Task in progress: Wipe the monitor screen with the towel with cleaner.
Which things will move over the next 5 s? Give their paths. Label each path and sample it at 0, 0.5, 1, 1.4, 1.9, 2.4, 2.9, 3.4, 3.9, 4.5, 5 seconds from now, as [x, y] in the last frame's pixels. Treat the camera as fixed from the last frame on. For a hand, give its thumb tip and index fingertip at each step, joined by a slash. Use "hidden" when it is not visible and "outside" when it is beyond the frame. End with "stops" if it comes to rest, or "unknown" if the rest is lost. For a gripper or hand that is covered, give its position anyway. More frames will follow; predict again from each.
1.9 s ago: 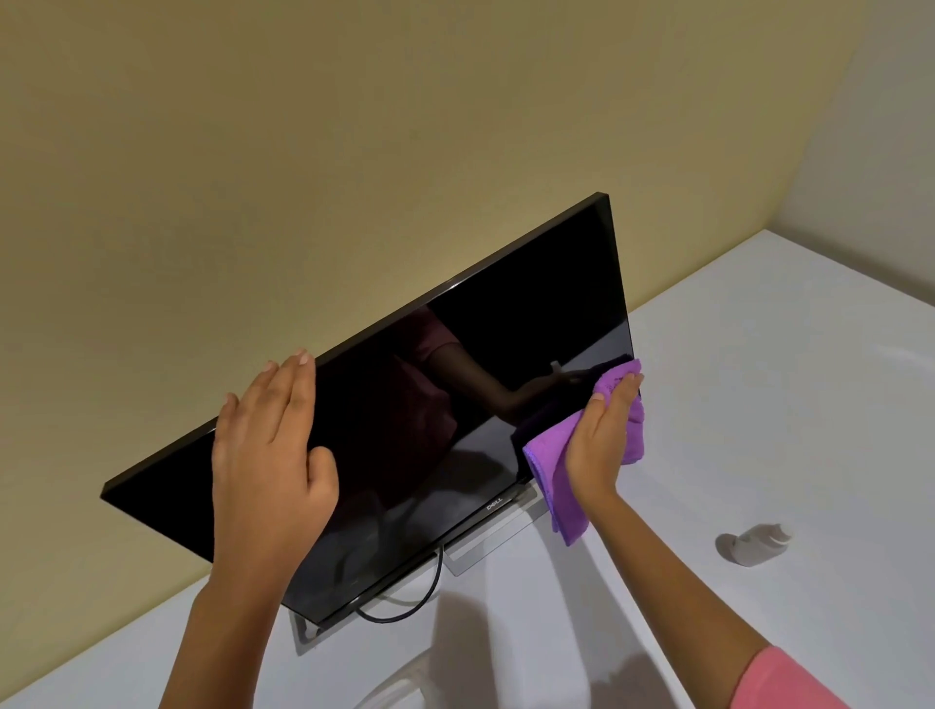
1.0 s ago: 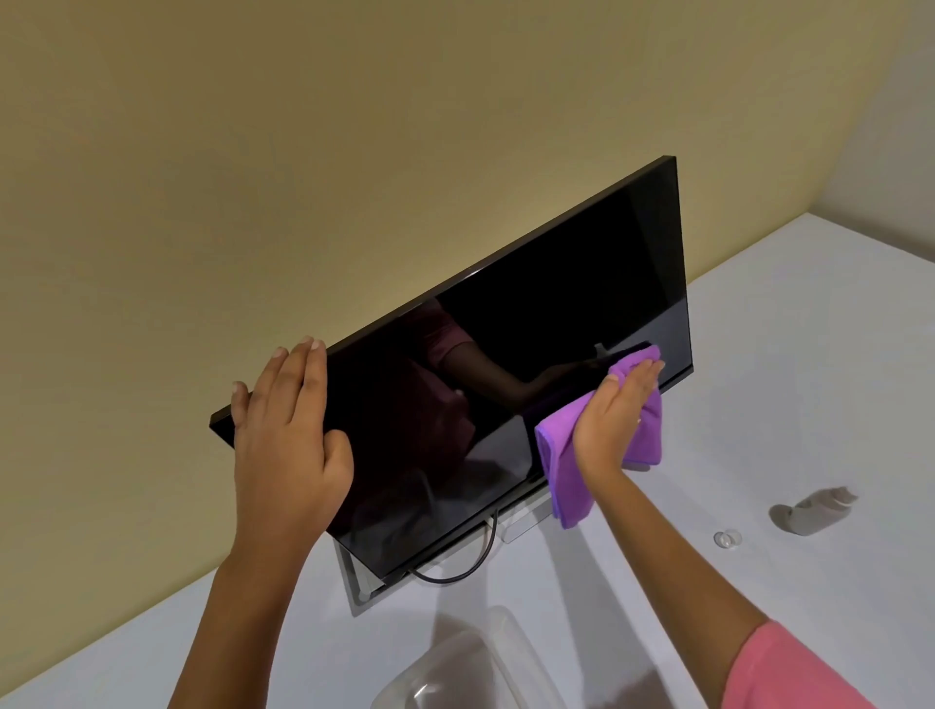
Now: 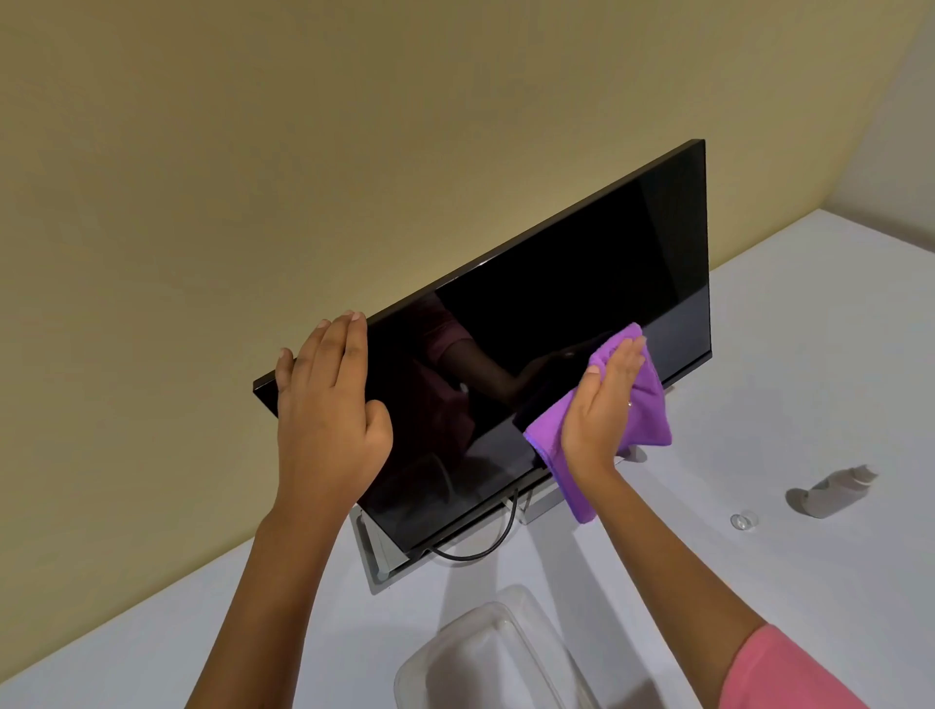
purple microfiber towel: [602, 420] [545, 470] [571, 408] [493, 426] [504, 426] [506, 473] [490, 489] [448, 472] [489, 507] [586, 468] [503, 504]
left hand: [358, 403]/[354, 321] [352, 406]/[354, 322] [299, 423]/[305, 341] [303, 425]/[306, 343] stops
right hand: [588, 364]/[628, 338] [532, 460]/[535, 420] [509, 405]/[520, 358] [428, 488]/[383, 470] [473, 466]/[434, 424] [494, 520]/[428, 506] [469, 533]/[407, 530] [411, 501]/[355, 474] [472, 551]/[409, 537] [570, 496]/[525, 458] [476, 545]/[417, 526]

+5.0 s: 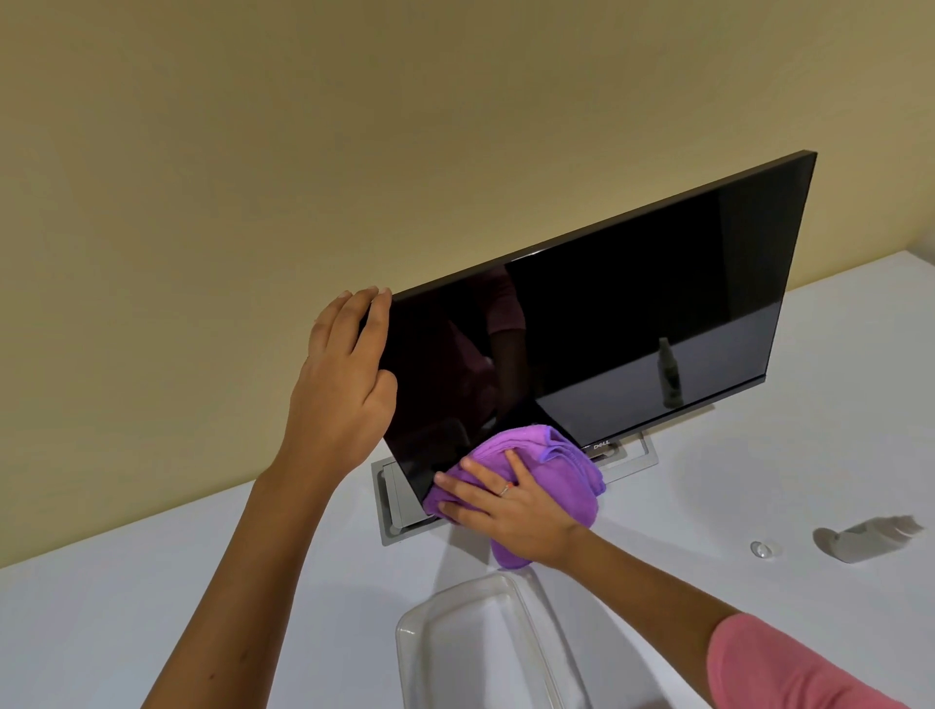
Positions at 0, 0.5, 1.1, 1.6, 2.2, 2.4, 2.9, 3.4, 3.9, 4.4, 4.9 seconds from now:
purple microfiber towel: [526, 485] [468, 444] [555, 422] [471, 457] [555, 425] [517, 462] [553, 355] [577, 416] [639, 323] [648, 390] [720, 268]
left hand: [369, 367]/[379, 290] [360, 352]/[380, 287] [357, 352]/[381, 288] [357, 350]/[379, 288] [357, 355]/[380, 289] [359, 356]/[382, 289] [360, 354]/[382, 287] [361, 354]/[380, 287] [380, 340]/[387, 284] [504, 297]/[502, 242] [565, 270]/[572, 215]
right hand: [492, 519]/[441, 489] [427, 444]/[388, 408] [524, 410]/[513, 358] [426, 464]/[393, 414] [554, 381]/[593, 345] [486, 435]/[515, 392] [504, 324]/[525, 266] [520, 403]/[532, 352] [595, 291]/[618, 234] [594, 396]/[598, 322] [682, 236]/[699, 169]

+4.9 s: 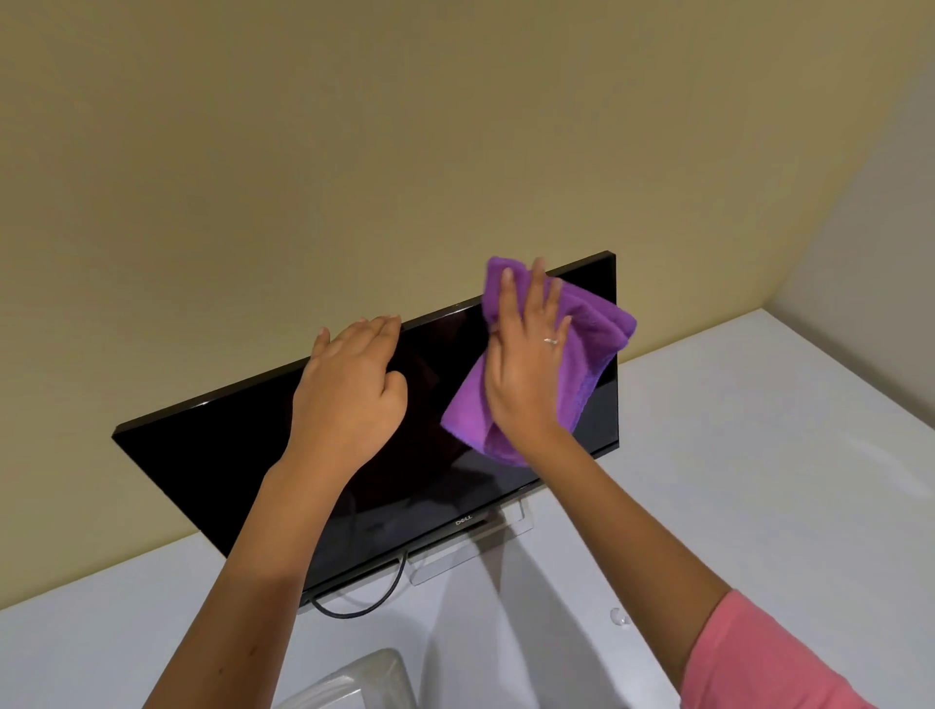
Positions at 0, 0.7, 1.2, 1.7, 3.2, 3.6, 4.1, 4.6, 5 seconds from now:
purple microfiber towel: [538, 361] [601, 470] [632, 519] [666, 517] [611, 554] [613, 546] [657, 523] [555, 569] [460, 616]
left hand: [379, 370]/[390, 313] [376, 377]/[390, 314] [382, 378]/[390, 315] [326, 405]/[296, 358] [296, 439]/[274, 370] [289, 440]/[273, 372] [277, 442]/[262, 369] [188, 500]/[168, 412] [188, 497]/[168, 410]
right hand: [503, 330]/[512, 269] [594, 450]/[618, 399] [623, 483]/[620, 431] [641, 468]/[619, 434] [576, 495]/[552, 463] [585, 487]/[562, 463] [620, 465]/[608, 446] [528, 516]/[510, 490] [433, 596]/[401, 559]

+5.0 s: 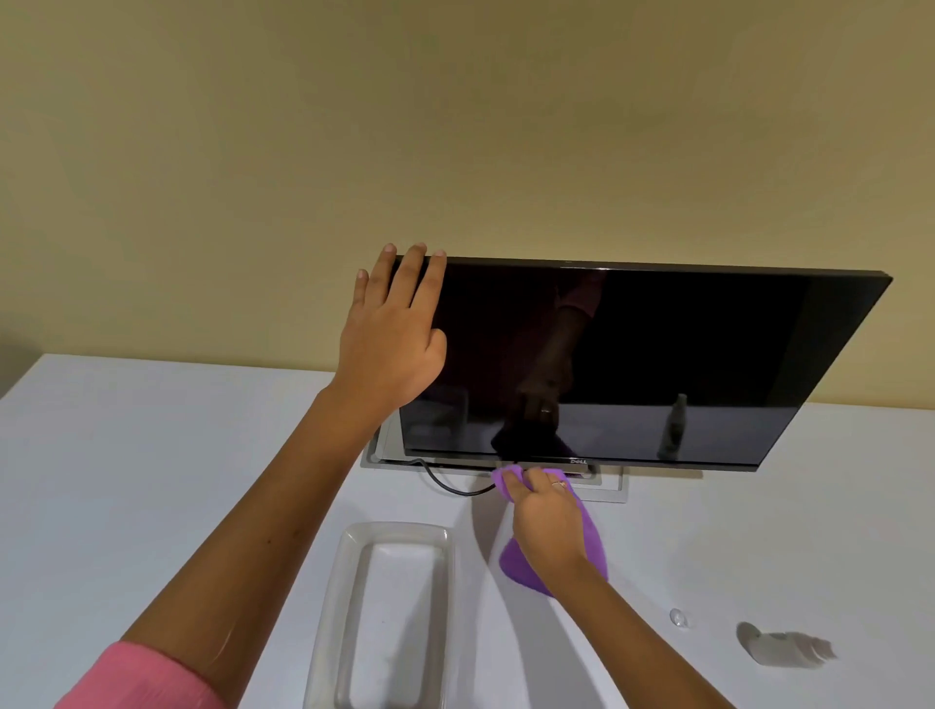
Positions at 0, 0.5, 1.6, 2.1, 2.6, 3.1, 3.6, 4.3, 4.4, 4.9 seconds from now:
purple microfiber towel: [551, 537] [636, 533] [621, 552] [543, 541] [481, 530] [456, 514] [453, 526] [445, 529] [439, 524] [449, 515]
left hand: [422, 330]/[432, 256] [424, 329]/[434, 256] [420, 332]/[434, 258] [414, 328]/[432, 258] [411, 322]/[431, 256] stops
right hand: [533, 509]/[514, 468] [665, 458]/[665, 469] [621, 498]/[616, 459] [533, 493]/[530, 454] [457, 488]/[453, 454] [420, 483]/[417, 453] [427, 473]/[426, 458] [410, 481]/[406, 464] [418, 470]/[417, 450] [410, 471]/[413, 455]

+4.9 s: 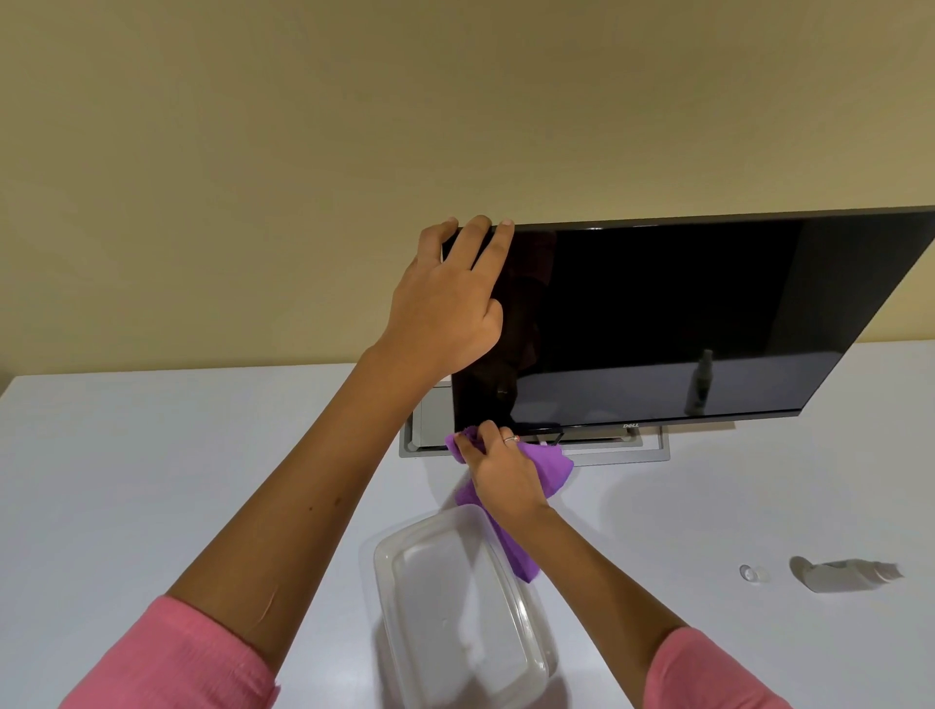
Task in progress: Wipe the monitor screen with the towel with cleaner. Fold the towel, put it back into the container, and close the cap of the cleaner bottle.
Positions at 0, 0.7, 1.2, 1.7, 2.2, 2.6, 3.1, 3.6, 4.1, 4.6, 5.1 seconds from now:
purple microfiber towel: [511, 494] [502, 417] [532, 478] [547, 502] [527, 513] [563, 473] [519, 483] [561, 484] [681, 551] [811, 591] outside
left hand: [478, 293]/[498, 220] [475, 283]/[497, 218] [475, 284]/[496, 217] [475, 288]/[495, 221] [473, 289]/[496, 221] [472, 292]/[496, 220] [472, 290]/[496, 220] [488, 342]/[494, 267] [606, 477]/[603, 452] [738, 540]/[726, 508] [906, 646]/[854, 583]
right hand: [465, 455]/[464, 438] [510, 352]/[505, 345] [490, 457]/[472, 437] [545, 432]/[549, 442] [516, 456]/[518, 450] [609, 434]/[608, 414] [508, 445]/[488, 434] [609, 439]/[615, 426] [748, 455]/[713, 431] [835, 505]/[861, 487] outside

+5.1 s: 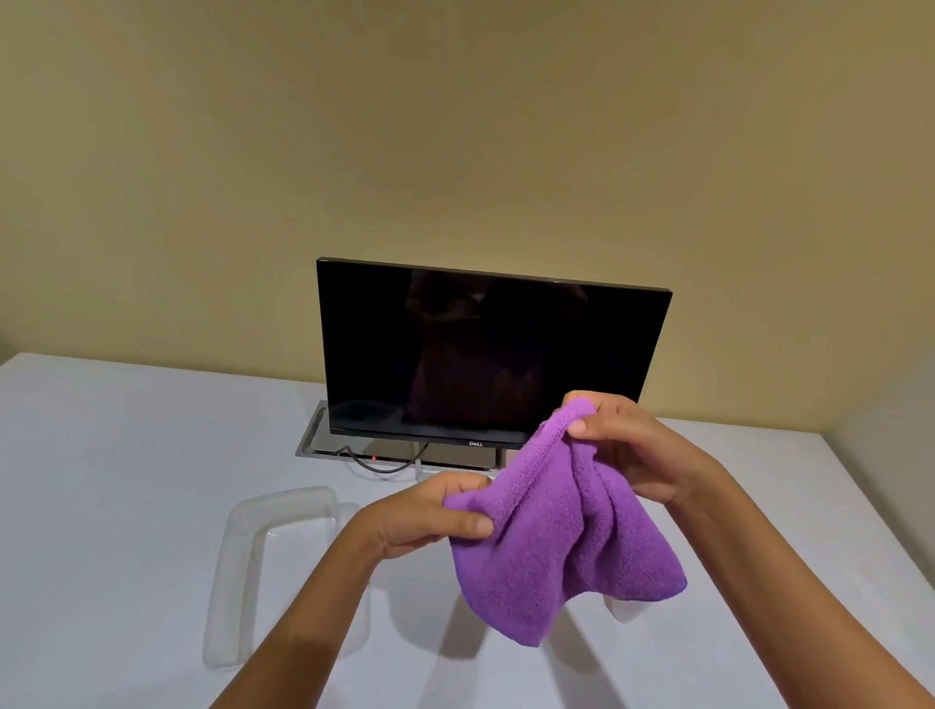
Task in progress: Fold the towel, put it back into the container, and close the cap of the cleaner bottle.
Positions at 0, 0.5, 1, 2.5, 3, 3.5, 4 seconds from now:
purple microfiber towel: [555, 529] [503, 470] [492, 465] [516, 467] [499, 495] [497, 495] [532, 540]
left hand: [496, 530]/[511, 512] [461, 433]/[447, 432] [438, 377]/[432, 400] [442, 432]/[478, 455] [437, 440]/[436, 405] [448, 479]/[445, 475] [500, 537]/[521, 479]
right hand: [562, 438]/[568, 435] [581, 452]/[589, 448] [567, 430]/[598, 431] [565, 393]/[549, 397] [559, 443]/[559, 420] [555, 475]/[556, 435] [514, 442]/[518, 423]

